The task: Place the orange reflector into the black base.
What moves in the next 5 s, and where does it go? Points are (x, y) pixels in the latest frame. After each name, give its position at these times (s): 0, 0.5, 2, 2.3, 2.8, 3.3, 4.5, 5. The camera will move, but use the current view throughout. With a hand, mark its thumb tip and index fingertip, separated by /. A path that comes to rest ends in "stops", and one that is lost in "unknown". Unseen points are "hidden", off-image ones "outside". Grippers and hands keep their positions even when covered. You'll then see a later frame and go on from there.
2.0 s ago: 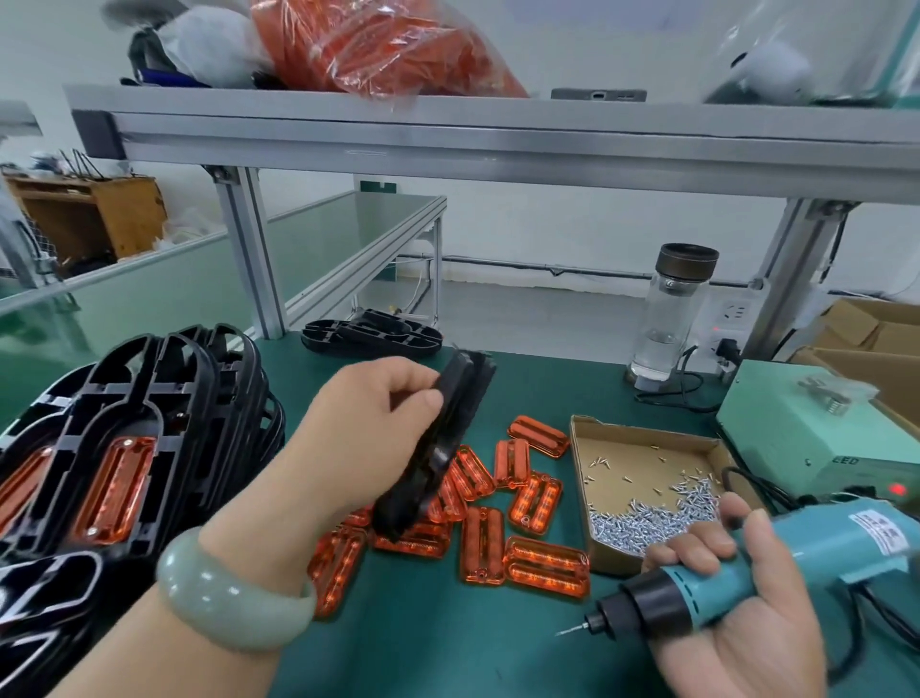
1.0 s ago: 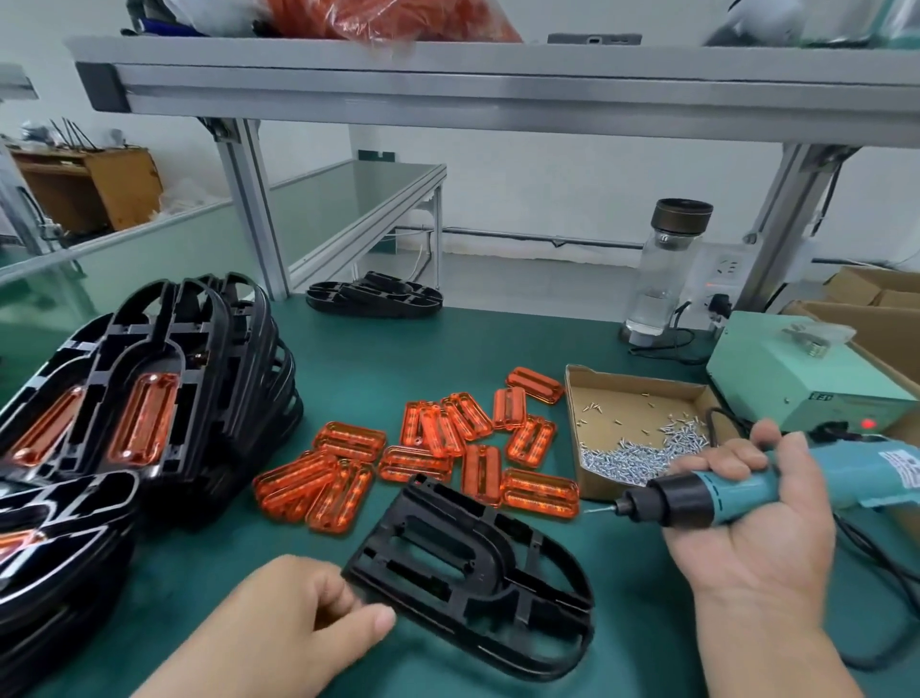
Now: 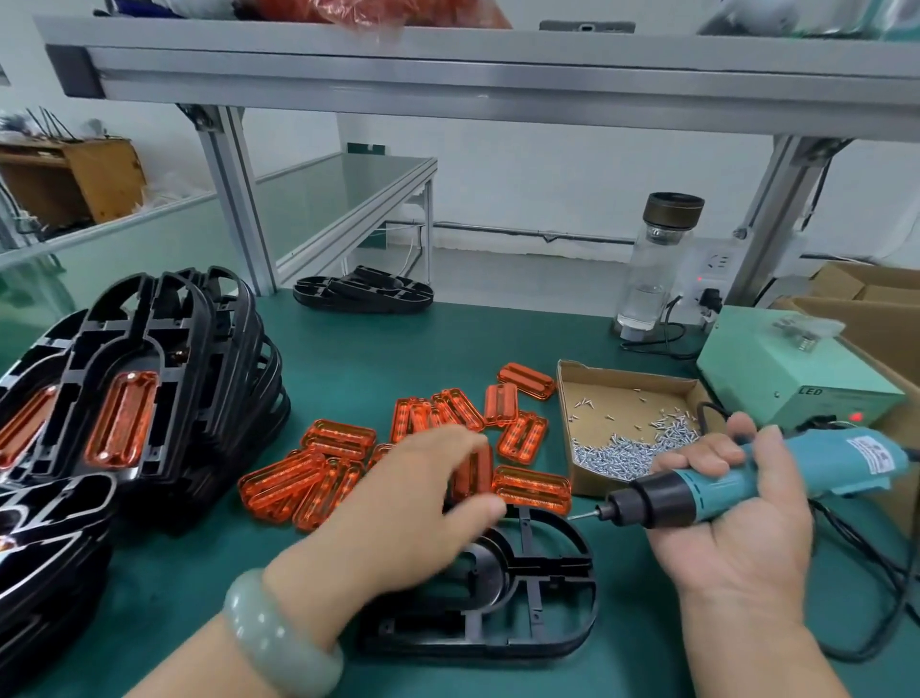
orange reflector: (427, 416) (434, 445) (432, 422) (427, 480) (426, 570) (428, 576) (449, 567) (445, 568)
teal electric screwdriver: (755, 479) (737, 479) (724, 482) stops
left hand: (510, 502)/(496, 423) (465, 451)/(441, 403) (436, 463)/(431, 405) (426, 456)/(437, 444) (453, 552)/(448, 540) (453, 543)/(452, 532) (447, 552)/(462, 536) (442, 548)/(457, 529)
right hand: (762, 424)/(743, 422) (741, 424)/(724, 422) (747, 433)/(720, 420) (745, 430)/(719, 418) (733, 426)/(712, 423) (723, 425)/(706, 424) stops

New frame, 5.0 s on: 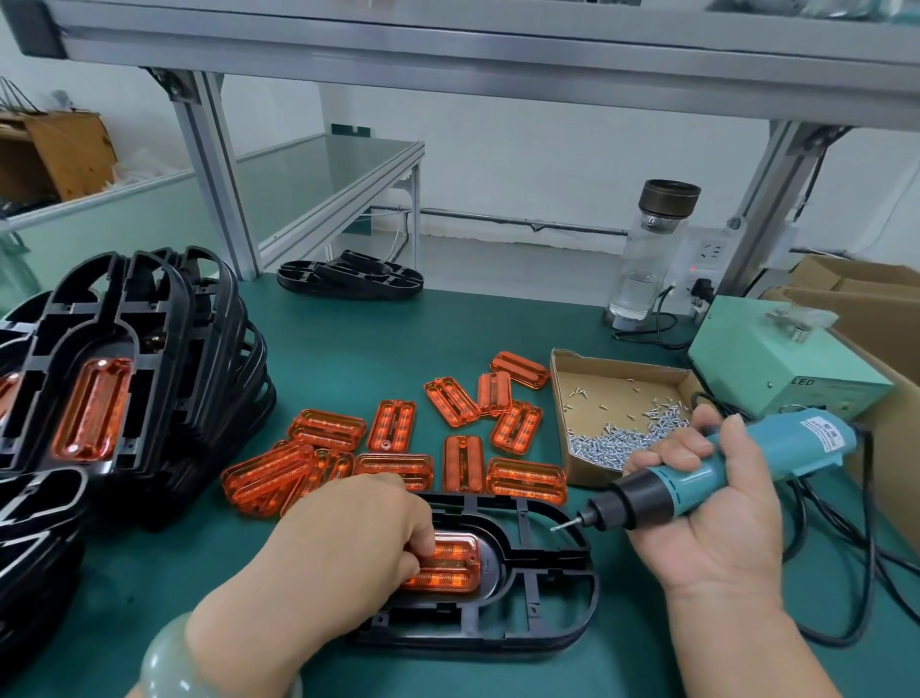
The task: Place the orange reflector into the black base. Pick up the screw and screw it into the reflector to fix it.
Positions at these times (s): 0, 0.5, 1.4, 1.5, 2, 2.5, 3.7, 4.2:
black plastic base: (486, 576) (512, 581) (531, 581) (532, 580) (542, 589) stops
orange reflector: (441, 563) (475, 575) (507, 573) stops
teal electric screwdriver: (719, 472) (723, 471) (727, 471) (728, 471) (737, 472) (729, 471) (722, 471) (733, 478)
left hand: (438, 542)/(452, 521) (470, 541)/(502, 514) (499, 528)/(515, 527) (496, 534)/(515, 532) (522, 445)/(548, 420) (592, 443)/(578, 424) (459, 415)/(471, 408) (493, 469)/(505, 474)
right hand: (726, 413)/(708, 412) (730, 412)/(712, 415) (731, 409)/(714, 410) (731, 410)/(713, 411) (748, 412)/(729, 412) (739, 411)/(721, 412) (724, 406)/(713, 410) (728, 410)/(724, 428)

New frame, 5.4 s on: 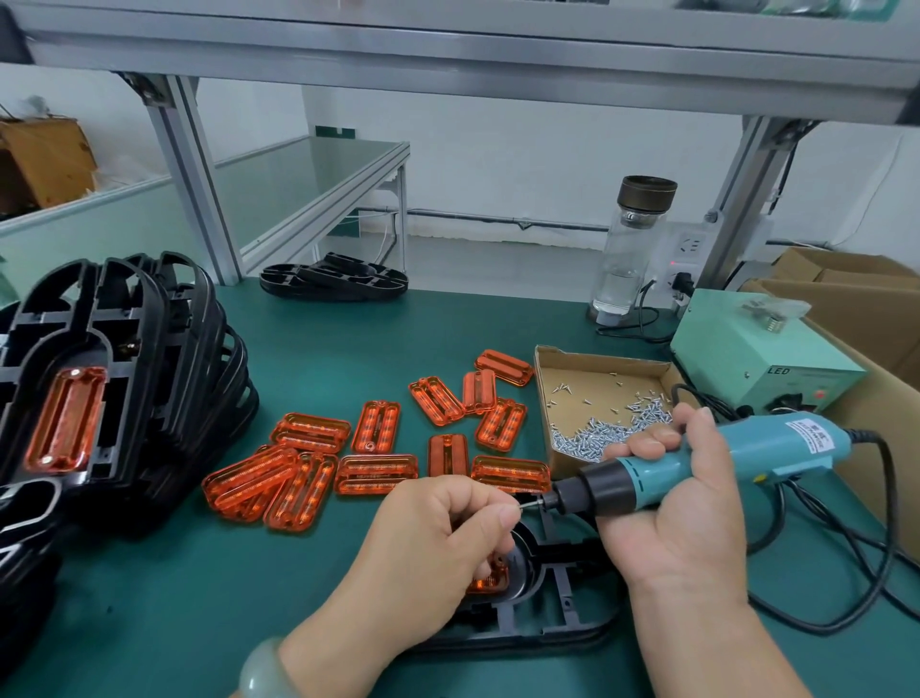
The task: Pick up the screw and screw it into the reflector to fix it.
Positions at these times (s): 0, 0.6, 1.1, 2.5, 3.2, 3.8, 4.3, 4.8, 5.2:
teal electric screwdriver: (696, 465) (699, 463) (705, 456) (720, 457) (723, 433) (709, 413) (643, 360) (661, 381) (658, 385)
small silver screw: (522, 507) (521, 506) (520, 508) (523, 521) (527, 556) (524, 562) (519, 564) stops
left hand: (508, 503)/(519, 521) (509, 497)/(518, 525) (507, 494)/(501, 544) (489, 553)/(489, 542) (505, 554)/(510, 538) (506, 549)/(510, 536) (505, 552)/(514, 534) (507, 542)/(521, 523) (506, 542)/(517, 521)
right hand: (696, 402)/(686, 418) (688, 403)/(687, 416) (688, 399)/(691, 406) (689, 396)/(696, 412) (650, 394)/(665, 395) (617, 392)/(634, 381) (539, 399)/(550, 365) (552, 420)/(564, 397) (547, 422)/(563, 401)

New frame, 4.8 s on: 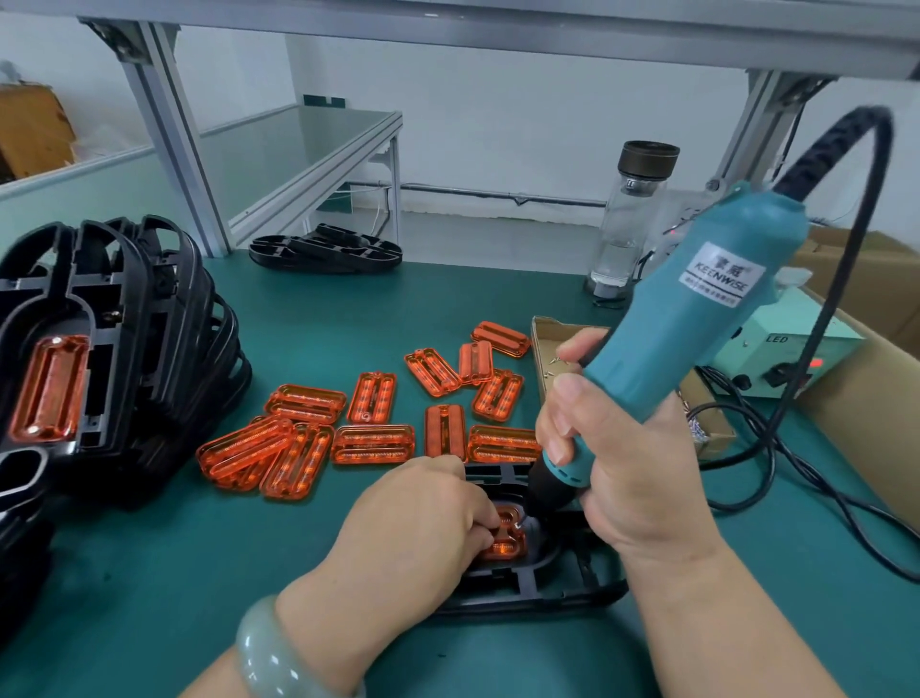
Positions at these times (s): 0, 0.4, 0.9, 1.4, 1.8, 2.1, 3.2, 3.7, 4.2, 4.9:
teal electric screwdriver: (664, 340) (661, 343) (707, 362) (712, 377) (728, 388) (721, 407) (693, 425) (690, 422) (693, 421) (682, 430)
left hand: (504, 508)/(518, 489) (503, 508)/(514, 488) (506, 505)/(517, 482) (500, 507)/(503, 494) (498, 502)/(505, 496) (498, 494)/(512, 489) (581, 408)/(606, 421) (609, 360)/(606, 372) (584, 315)/(594, 329) (425, 422)/(457, 399)
right hand: (551, 381)/(564, 358) (546, 383)/(563, 362) (587, 389)/(598, 354) (561, 396)/(580, 350) (662, 363)/(666, 343) (705, 364)/(691, 349) (679, 366)/(668, 363) (676, 367)/(663, 363) (678, 368)/(664, 363) (680, 368)/(671, 369)

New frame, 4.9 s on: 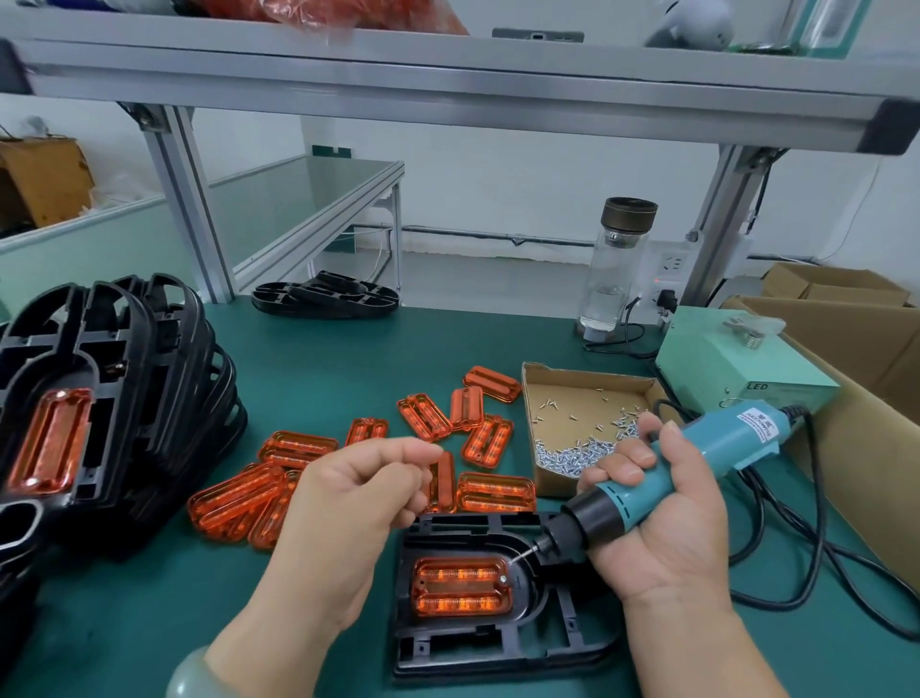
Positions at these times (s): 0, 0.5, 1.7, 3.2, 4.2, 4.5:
black plastic base: (506, 596) (506, 596) (506, 596) (502, 604) (480, 624) (480, 624)
teal electric screwdriver: (661, 481) (658, 480) (659, 481) (663, 473) (639, 454) (639, 443)
small silver screw: hidden (461, 493) (483, 509) (478, 538) (462, 582) (461, 584)
left hand: (412, 472)/(442, 451) (447, 490)/(465, 480) (467, 505)/(483, 511) (434, 596)/(437, 495) (463, 629)/(455, 490) (465, 624)/(456, 487)
right hand: (657, 419)/(649, 420) (664, 417)/(646, 434) (661, 416)/(647, 447) (637, 412)/(635, 443) (572, 427)/(584, 418) (560, 424)/(577, 414)

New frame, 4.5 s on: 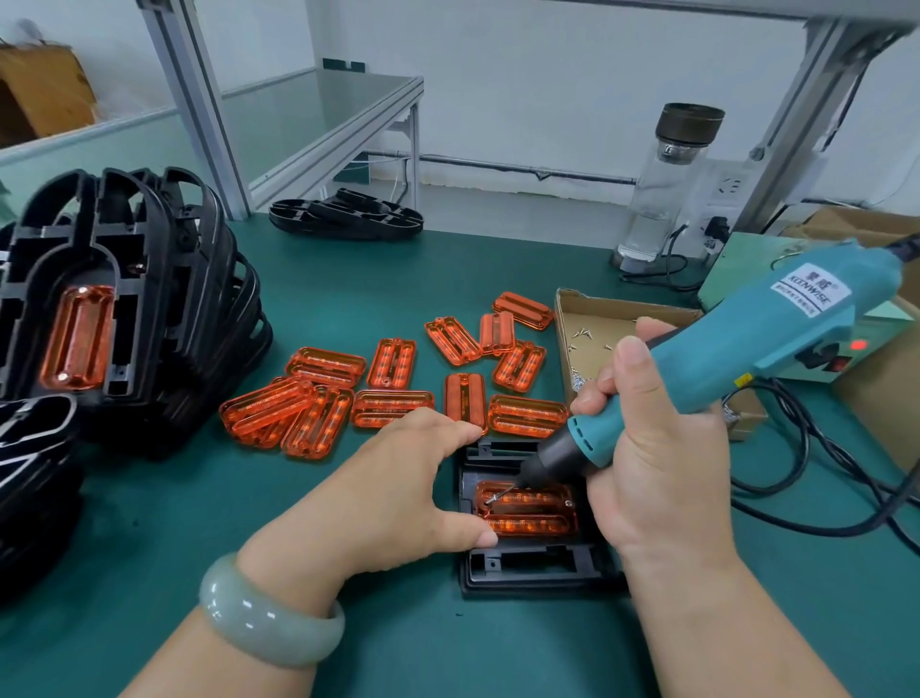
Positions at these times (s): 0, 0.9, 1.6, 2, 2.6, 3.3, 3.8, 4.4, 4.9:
black plastic base: (538, 524) (538, 524) (538, 524) (538, 524) (538, 524) (538, 524) (563, 534) (570, 533) (587, 532)
orange reflector: (526, 511) (526, 511) (526, 511) (526, 511) (526, 511) (526, 511) (534, 521) (536, 522) (557, 522)
teal electric screwdriver: (707, 357) (579, 276) (589, 281) (606, 291) (643, 304) (732, 344) (741, 350) (743, 360) (748, 373)
left hand: (499, 534)/(489, 407) (504, 526)/(499, 411) (514, 522)/(515, 432) (513, 520)/(508, 429) (513, 522)/(503, 418) (508, 506)/(497, 415) (520, 489)/(502, 417) (534, 515)/(511, 417) (574, 507)/(577, 418)
right hand: (618, 335)/(634, 328) (466, 348)/(462, 304) (471, 358)/(473, 321) (481, 366)/(482, 322) (518, 360)/(526, 316) (681, 296)/(689, 282) (693, 308)/(696, 295) (732, 306)/(733, 299) (778, 308)/(776, 308)

